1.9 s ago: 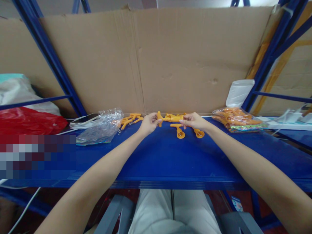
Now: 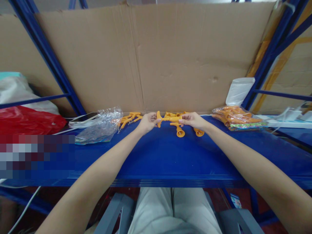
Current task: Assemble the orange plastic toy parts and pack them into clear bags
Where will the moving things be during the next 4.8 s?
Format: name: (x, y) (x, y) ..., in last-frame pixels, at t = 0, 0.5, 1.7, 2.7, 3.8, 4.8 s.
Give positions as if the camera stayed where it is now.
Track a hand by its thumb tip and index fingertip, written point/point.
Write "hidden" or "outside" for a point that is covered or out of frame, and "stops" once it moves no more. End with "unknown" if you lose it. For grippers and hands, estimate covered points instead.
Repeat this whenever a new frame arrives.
orange corkscrew with bell sleeve: (169, 119) (167, 122) (170, 128) stops
orange T-handle corkscrew: hidden hidden hidden (153, 123) (151, 131) (152, 132)
left hand: (161, 120)/(161, 117) (159, 119)/(159, 117) (166, 122)/(165, 122) (149, 118)/(147, 117) (157, 128)/(146, 130) (153, 133)/(146, 134)
right hand: (178, 122)/(178, 123) (179, 122)/(177, 118) (190, 118)/(188, 116) (191, 119)/(188, 117) (186, 118)/(184, 118) (165, 118)/(164, 116)

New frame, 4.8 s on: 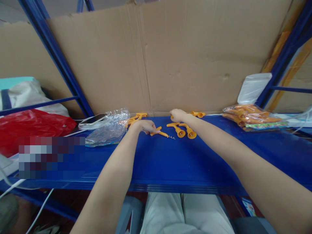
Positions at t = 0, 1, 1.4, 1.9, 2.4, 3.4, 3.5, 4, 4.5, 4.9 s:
orange T-handle corkscrew: (160, 133) (163, 127) (160, 120) (163, 119) (167, 118) (167, 117) (167, 117) (168, 117) (170, 117) (173, 116)
orange bell-shaped sleeve: (173, 118) (190, 116) (191, 116) stops
left hand: (162, 134)/(155, 135) (162, 128)/(160, 129) (158, 120)/(157, 122) (161, 122)/(158, 121) (163, 120)/(162, 120) (166, 119)/(164, 120) (166, 119)/(164, 120) (167, 119)/(165, 120) (169, 118)/(167, 119) (171, 118)/(170, 118)
right hand: (173, 118)/(171, 117) (192, 119)/(190, 113) (192, 119)/(191, 113) (194, 120)/(192, 114) (193, 120)/(190, 114) (193, 121)/(191, 114) (194, 121)/(191, 114) (194, 120)/(192, 114) (195, 120)/(192, 114) (194, 119)/(191, 111)

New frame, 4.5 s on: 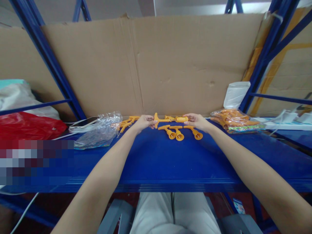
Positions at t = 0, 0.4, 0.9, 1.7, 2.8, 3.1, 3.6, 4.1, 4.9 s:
right hand: (183, 123)/(181, 117) (183, 122)/(180, 115) (181, 124)/(182, 125) (184, 114)/(183, 125) (182, 117)/(183, 122) (184, 113)/(184, 124) (185, 113)/(184, 119) (182, 116)/(184, 121) (182, 124)/(182, 116)

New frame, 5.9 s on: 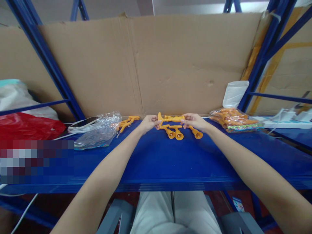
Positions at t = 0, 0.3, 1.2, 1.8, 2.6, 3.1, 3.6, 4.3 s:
right hand: (179, 121)/(181, 120) (180, 120)/(183, 124) (182, 112)/(184, 125) (180, 116)/(182, 124) (181, 116)/(182, 124) (182, 116)/(181, 119) (181, 117)/(183, 123) (179, 120)/(178, 119)

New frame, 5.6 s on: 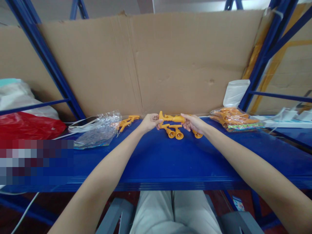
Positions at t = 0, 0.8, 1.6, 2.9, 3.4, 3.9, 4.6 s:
orange T-handle corkscrew: (164, 118) (152, 121) (153, 128) (159, 127) stops
orange bell-shaped sleeve: (178, 119) (163, 124) (159, 134) (164, 133) stops
orange T-handle corkscrew: (134, 117) (134, 117) (134, 117) (138, 117) (145, 122) (148, 102) (153, 119)
left hand: (163, 121)/(162, 120) (150, 118)/(151, 121) (151, 124)/(151, 127) (138, 120)/(138, 116) (146, 123)/(146, 123) (148, 101)/(148, 101) (151, 117)/(150, 117)
right hand: (180, 113)/(182, 121) (181, 120)/(182, 124) (191, 117)/(190, 119) (193, 120)/(193, 123) (199, 118)/(196, 118) (192, 120)/(187, 117) (194, 121)/(193, 118)

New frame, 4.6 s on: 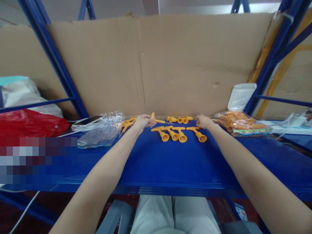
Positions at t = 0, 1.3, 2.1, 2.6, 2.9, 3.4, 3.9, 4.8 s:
orange T-handle corkscrew: (157, 120) (164, 124) (164, 123) (166, 123) stops
orange bell-shaped sleeve: (191, 118) (190, 115) (187, 119) (181, 123) (182, 123) (183, 123) (181, 121) (182, 121)
left hand: (154, 118)/(153, 118) (160, 122)/(161, 123) (161, 121)/(160, 122) (163, 121)/(163, 121) stops
right hand: (197, 124)/(196, 120) (192, 116)/(192, 114) (189, 122)/(188, 116) (182, 121)/(184, 126) (185, 115)/(187, 127) (187, 112)/(185, 122) (184, 116)/(184, 124) (183, 119)/(184, 123)

